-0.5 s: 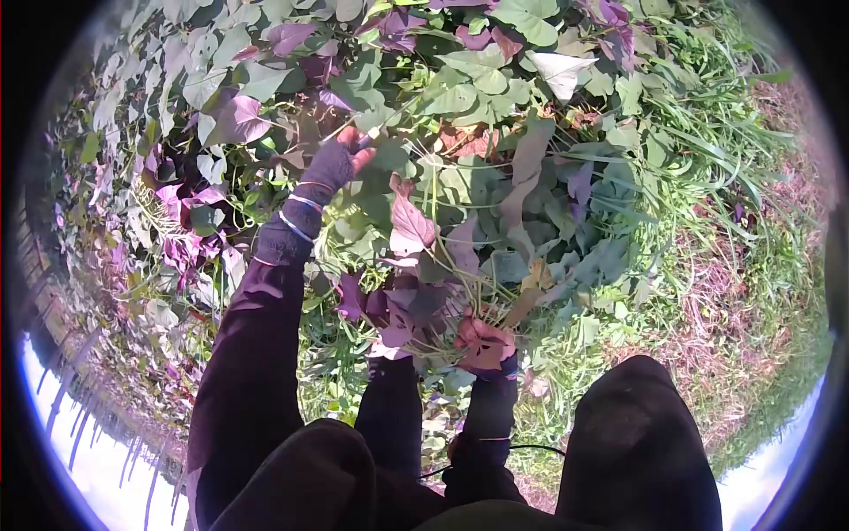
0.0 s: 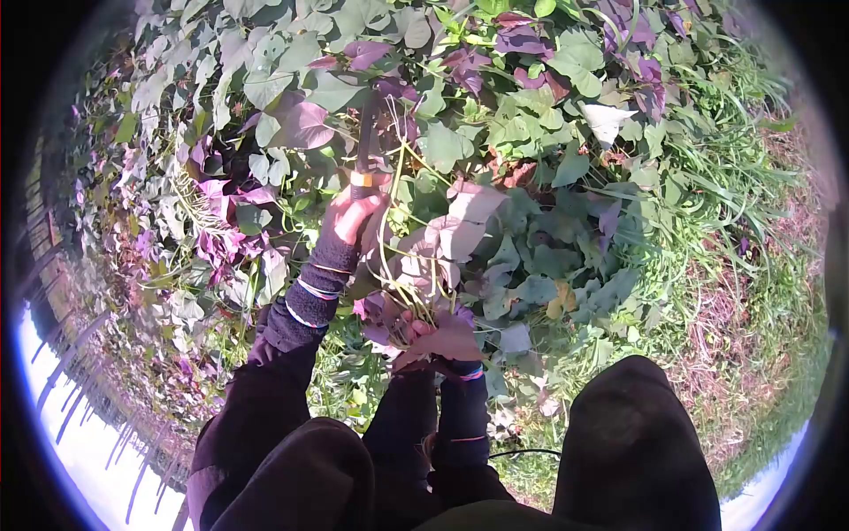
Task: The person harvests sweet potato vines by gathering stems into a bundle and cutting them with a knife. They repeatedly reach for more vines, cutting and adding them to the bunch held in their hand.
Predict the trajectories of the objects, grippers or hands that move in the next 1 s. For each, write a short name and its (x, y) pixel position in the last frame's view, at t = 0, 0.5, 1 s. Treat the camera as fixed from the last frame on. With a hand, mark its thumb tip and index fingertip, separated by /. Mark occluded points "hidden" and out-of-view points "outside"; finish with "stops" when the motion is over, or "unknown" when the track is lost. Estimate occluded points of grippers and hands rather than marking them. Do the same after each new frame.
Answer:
knife with orange band: (363, 153) (437, 263) (426, 111)
bundle of sweet potato vines: (422, 312) (432, 272) (425, 279)
left hand: (376, 200)/(384, 182) (390, 275)/(408, 245) (415, 126)/(418, 111)
right hand: (407, 335)/(407, 332) (450, 275)/(448, 258) (440, 302)/(438, 277)

